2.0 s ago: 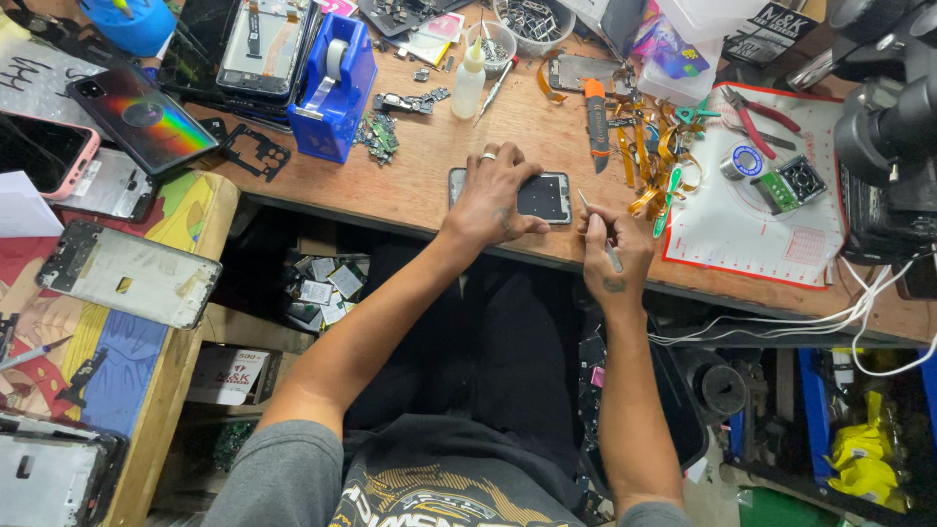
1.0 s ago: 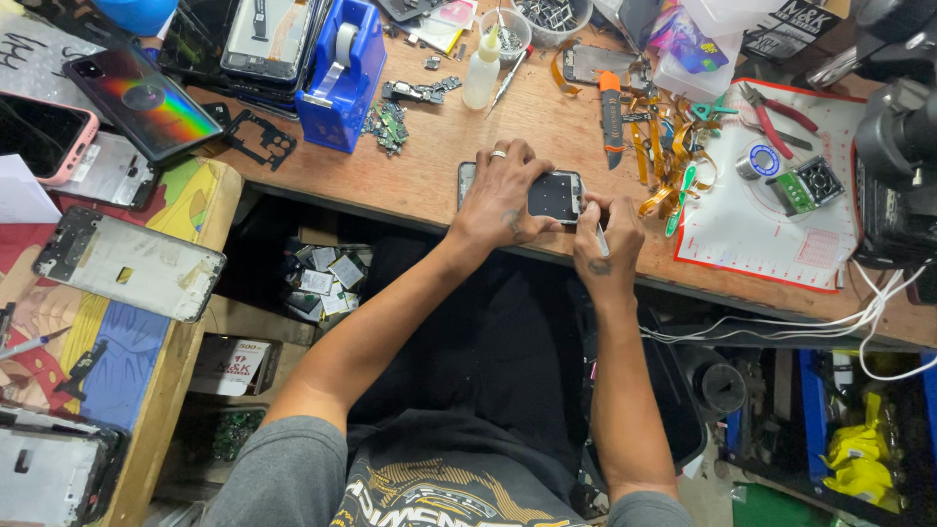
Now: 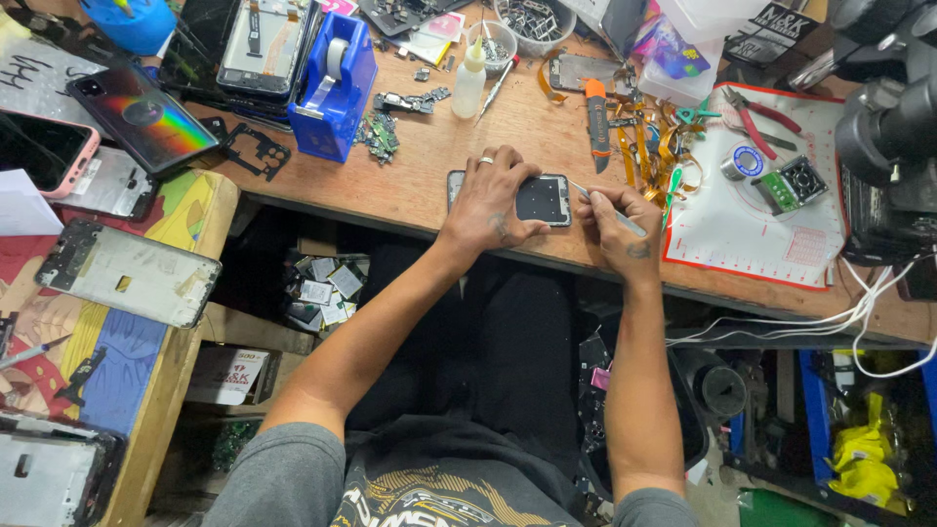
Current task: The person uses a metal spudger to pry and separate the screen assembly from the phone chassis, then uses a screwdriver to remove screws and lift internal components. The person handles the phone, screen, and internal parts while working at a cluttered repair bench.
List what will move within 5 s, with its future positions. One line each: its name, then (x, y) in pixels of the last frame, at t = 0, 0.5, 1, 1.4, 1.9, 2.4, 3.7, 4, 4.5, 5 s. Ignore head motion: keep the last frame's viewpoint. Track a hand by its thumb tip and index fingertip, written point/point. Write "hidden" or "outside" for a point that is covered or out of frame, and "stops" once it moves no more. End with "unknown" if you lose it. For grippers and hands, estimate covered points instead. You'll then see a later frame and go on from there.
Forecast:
phone chassis with black and silver panel: (508, 199) (512, 212) (525, 213) (521, 210) (522, 205) (511, 185) stops
thin metal spudger: (609, 209) (608, 244) (612, 255) (618, 253) (613, 260) (604, 248) (591, 255) (586, 245) (586, 243) (597, 241)
left hand: (543, 235)/(536, 173) (536, 261)/(548, 201) (589, 240)/(565, 198) (574, 249)/(564, 198) (576, 247)/(532, 179) (549, 240)/(525, 164) stops
right hand: (596, 196)/(590, 195) (600, 230)/(597, 223) (605, 237)/(604, 226) (606, 239)/(603, 232) (605, 244)/(603, 234) (590, 231)/(587, 223) (584, 234)/(581, 229) (574, 219)/(571, 216) stops

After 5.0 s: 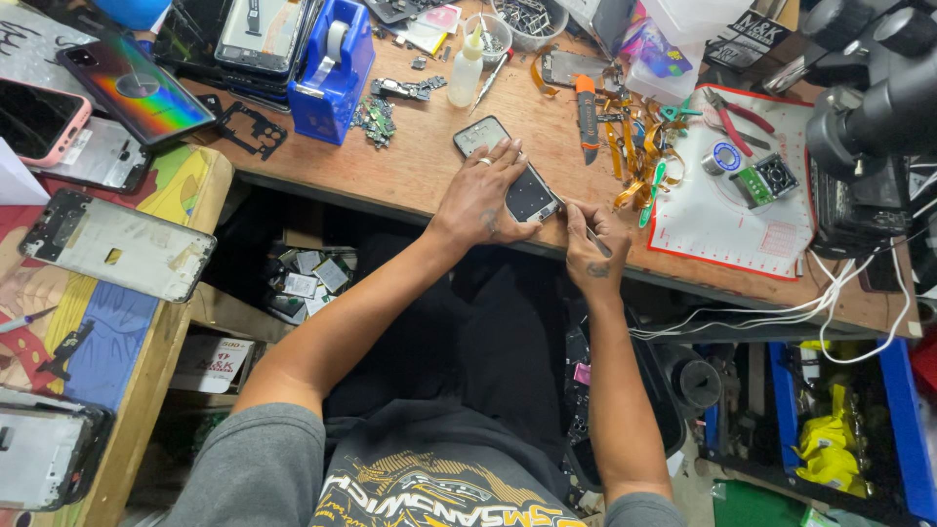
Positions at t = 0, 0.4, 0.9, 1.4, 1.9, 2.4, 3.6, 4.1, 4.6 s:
thin metal spudger: (589, 231) (590, 239) (586, 244) (571, 232) (562, 224) (566, 222) (589, 242) stops
right hand: (572, 206)/(567, 203) (584, 223)/(580, 216) (579, 227)/(577, 219) (563, 213)/(564, 205) (554, 212)/(557, 200) (556, 207)/(556, 196) (582, 229)/(580, 220) stops

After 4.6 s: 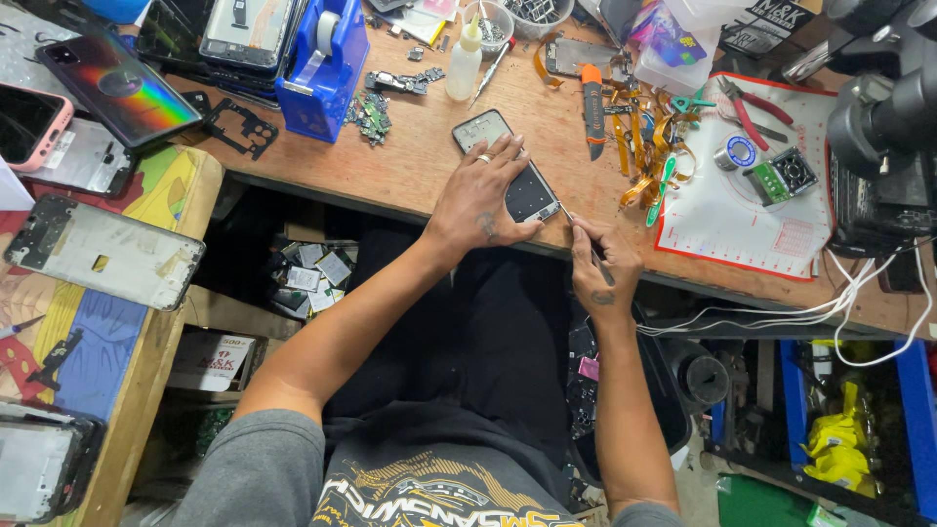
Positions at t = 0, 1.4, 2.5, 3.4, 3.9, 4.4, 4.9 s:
thin metal spudger: (587, 244) (578, 197) (621, 216) (611, 300) (658, 285) (626, 271) (578, 263)
left hand: (536, 226)/(524, 155) (537, 233)/(521, 160) (536, 233)/(523, 161) (542, 283)/(544, 282) (515, 267)/(510, 270) (529, 249)/(508, 254) (538, 211)/(520, 164)
right hand: (579, 228)/(579, 220) (559, 189)/(564, 188) (603, 205)/(609, 204) (649, 278)/(593, 309) (662, 277)/(632, 257) (610, 261)/(599, 250) (566, 242)/(581, 251)

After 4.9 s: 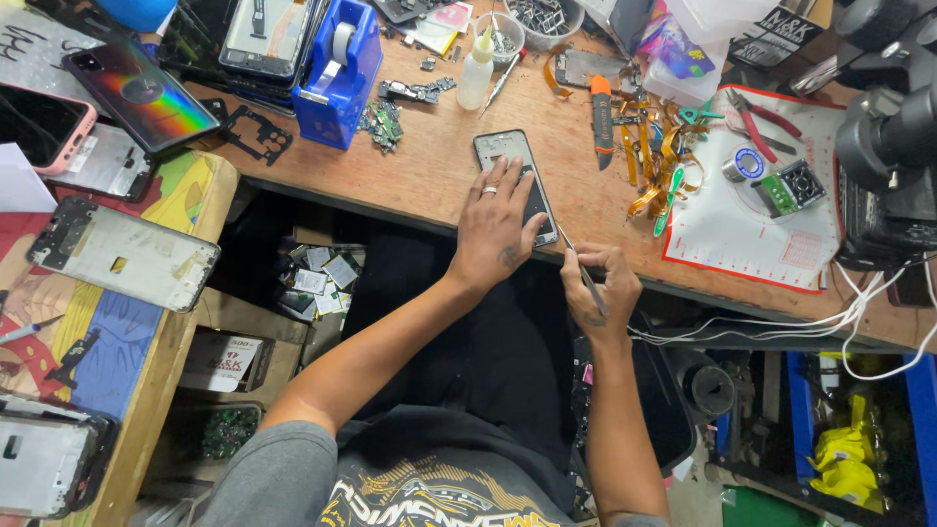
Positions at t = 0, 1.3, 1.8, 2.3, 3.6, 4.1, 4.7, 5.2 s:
thin metal spudger: (583, 271) (580, 272) (567, 249) (572, 247) (571, 236) (558, 204) (567, 231) (560, 214)
right hand: (571, 249)/(585, 258) (569, 249)/(582, 258) (559, 224)/(568, 235) (559, 225)/(567, 226) (560, 217)/(567, 224) (549, 186)/(554, 188) (556, 213)/(561, 216) (553, 196)/(558, 204)

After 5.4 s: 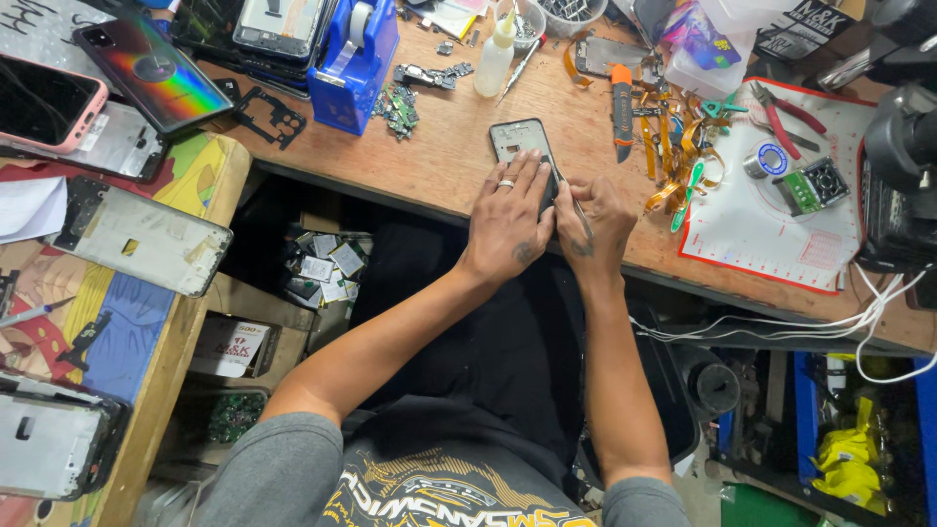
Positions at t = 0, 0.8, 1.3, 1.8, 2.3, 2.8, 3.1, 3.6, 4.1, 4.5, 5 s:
thin metal spudger: (572, 202) (578, 200) (583, 219) (574, 196) (573, 184) (579, 211) (579, 211) (572, 197) (578, 205) (572, 187) (567, 151)
right hand: (566, 186)/(571, 191) (569, 188)/(578, 199) (572, 197)/(580, 208) (565, 176)/(569, 185) (563, 169)/(570, 176) (571, 192)/(576, 202) (570, 190)/(576, 200) (564, 177)/(572, 191) (568, 183)/(574, 192) (562, 167)/(572, 174) (553, 133)/(567, 148)

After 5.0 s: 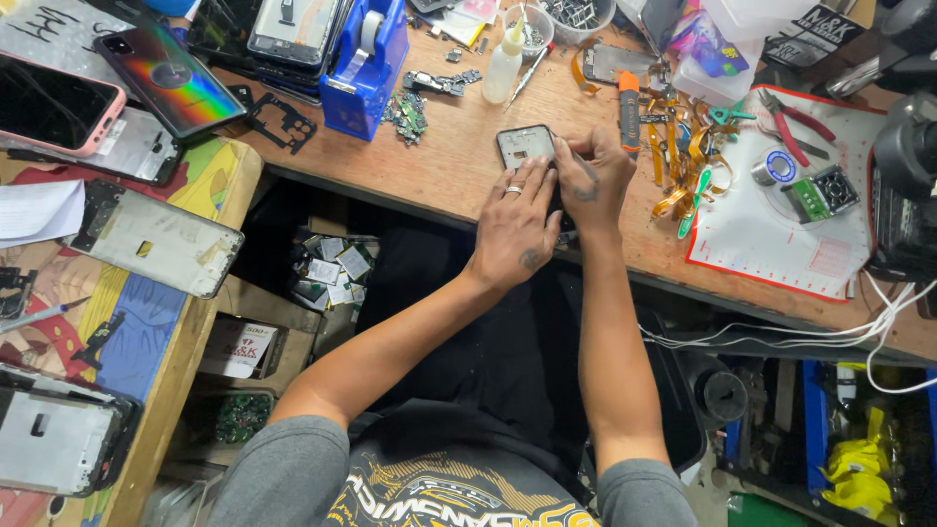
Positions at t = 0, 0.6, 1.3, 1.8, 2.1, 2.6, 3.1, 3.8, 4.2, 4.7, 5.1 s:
phone chassis with black and silver panel: (534, 184) (539, 185) (536, 193) (529, 186) (515, 188) (499, 177) stops
thin metal spudger: (574, 155) (585, 158) (590, 163) (602, 155) (604, 159) (589, 199) (583, 195) (583, 196) (579, 193) (592, 173) (590, 195)
left hand: (558, 217)/(550, 169) (555, 220)/(552, 173) (557, 207)/(540, 198) (560, 195)/(524, 126) (538, 205)/(513, 122) (541, 184)/(523, 123) (543, 186)/(522, 124) (543, 185)/(519, 120) (545, 184)/(519, 120) (541, 189)/(523, 123) (542, 191)/(519, 115)
right hand: (560, 138)/(574, 152) (569, 142)/(579, 154) (571, 149)/(581, 159) (577, 141)/(590, 150) (579, 148)/(594, 154) (575, 178)/(585, 189) (570, 175)/(579, 187) (572, 175)/(581, 189) (570, 175)/(578, 188) (570, 156)/(581, 167) (577, 174)/(584, 185)

